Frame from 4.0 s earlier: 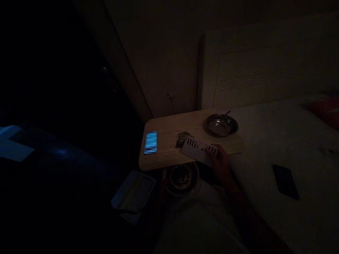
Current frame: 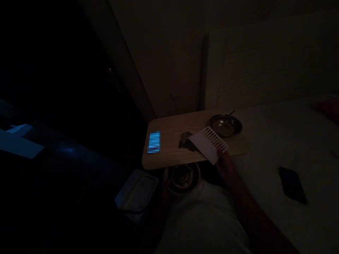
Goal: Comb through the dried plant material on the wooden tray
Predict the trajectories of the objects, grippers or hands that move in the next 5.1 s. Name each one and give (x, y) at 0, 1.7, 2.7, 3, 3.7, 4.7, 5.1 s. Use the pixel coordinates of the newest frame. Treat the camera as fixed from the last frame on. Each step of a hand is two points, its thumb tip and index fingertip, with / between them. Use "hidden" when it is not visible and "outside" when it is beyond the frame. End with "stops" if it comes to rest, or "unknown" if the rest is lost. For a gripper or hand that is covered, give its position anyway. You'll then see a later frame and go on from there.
white slotted plastic comb: (209, 144) (213, 143) (217, 140) (212, 147) (209, 148) (205, 151) (201, 155)
left hand: (170, 177)/(170, 169) (181, 179)/(176, 165) (178, 178)/(173, 166) unknown
right hand: (218, 148)/(217, 145) (223, 147)/(221, 144) (225, 147)/(225, 144) (222, 148)/(222, 148) (219, 149)/(218, 152) (215, 151)/(213, 152) (212, 153)/(210, 153)

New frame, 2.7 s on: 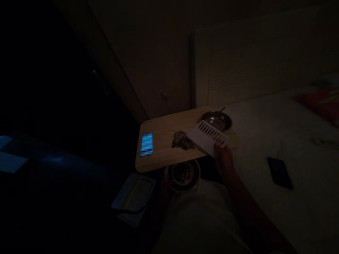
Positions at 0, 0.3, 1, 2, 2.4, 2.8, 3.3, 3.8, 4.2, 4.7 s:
white slotted plastic comb: (208, 138) (204, 144) (201, 146) (197, 149) (193, 153) (202, 148) (202, 145) (201, 145) (200, 146) (197, 147)
right hand: (216, 144)/(216, 141) (213, 145)/(212, 145) (210, 146)/(210, 149) (206, 148)/(205, 150) (203, 150)/(202, 150) (211, 146)/(211, 149) (211, 145)/(210, 148) (210, 145)/(209, 147) (209, 146)/(208, 148) (207, 147)/(206, 149)

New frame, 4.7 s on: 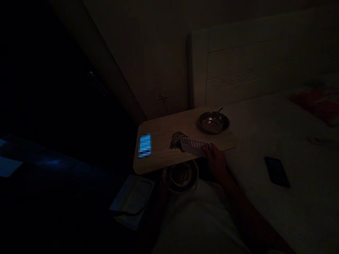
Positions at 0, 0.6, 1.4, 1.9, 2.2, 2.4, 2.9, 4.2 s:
white slotted plastic comb: (195, 147) (195, 149) (194, 150) (193, 151) (193, 152) stops

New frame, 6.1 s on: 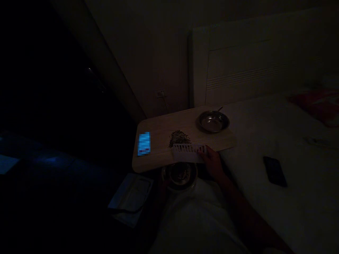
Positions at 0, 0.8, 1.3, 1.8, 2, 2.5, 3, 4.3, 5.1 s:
white slotted plastic comb: (190, 153) (185, 150) (191, 147) (192, 149) (192, 152) (194, 151) (195, 147) (188, 151) (187, 153)

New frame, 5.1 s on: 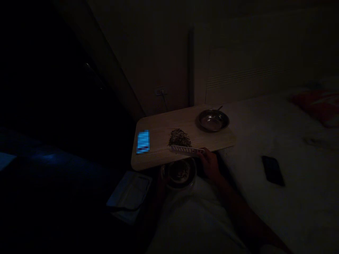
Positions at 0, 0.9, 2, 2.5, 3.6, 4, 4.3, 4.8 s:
white slotted plastic comb: (187, 151) (186, 156) (193, 150) (191, 152) (208, 143) (206, 144) (210, 144) (208, 142)
right hand: (198, 152)/(195, 154) (198, 155)/(198, 157) (203, 150)/(203, 152) (201, 151)/(201, 152) (217, 144)/(217, 147) (215, 145)/(215, 148) (220, 144)/(219, 147) (217, 143)/(217, 145)

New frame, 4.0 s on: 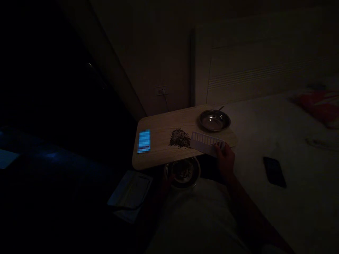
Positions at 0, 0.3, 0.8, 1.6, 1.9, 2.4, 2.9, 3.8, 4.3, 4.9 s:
white slotted plastic comb: (207, 144) (211, 144) (209, 142) (207, 145) (212, 142) (210, 142) (218, 140) (196, 137) (206, 132) (214, 140)
right hand: (216, 145)/(216, 148) (221, 145)/(220, 147) (219, 143)/(218, 145) (217, 144)/(217, 146) (223, 143)/(222, 145) (220, 145)/(218, 145) (224, 146)/(225, 138) (198, 142)/(199, 130) (209, 138)/(213, 127) (225, 138)/(226, 136)

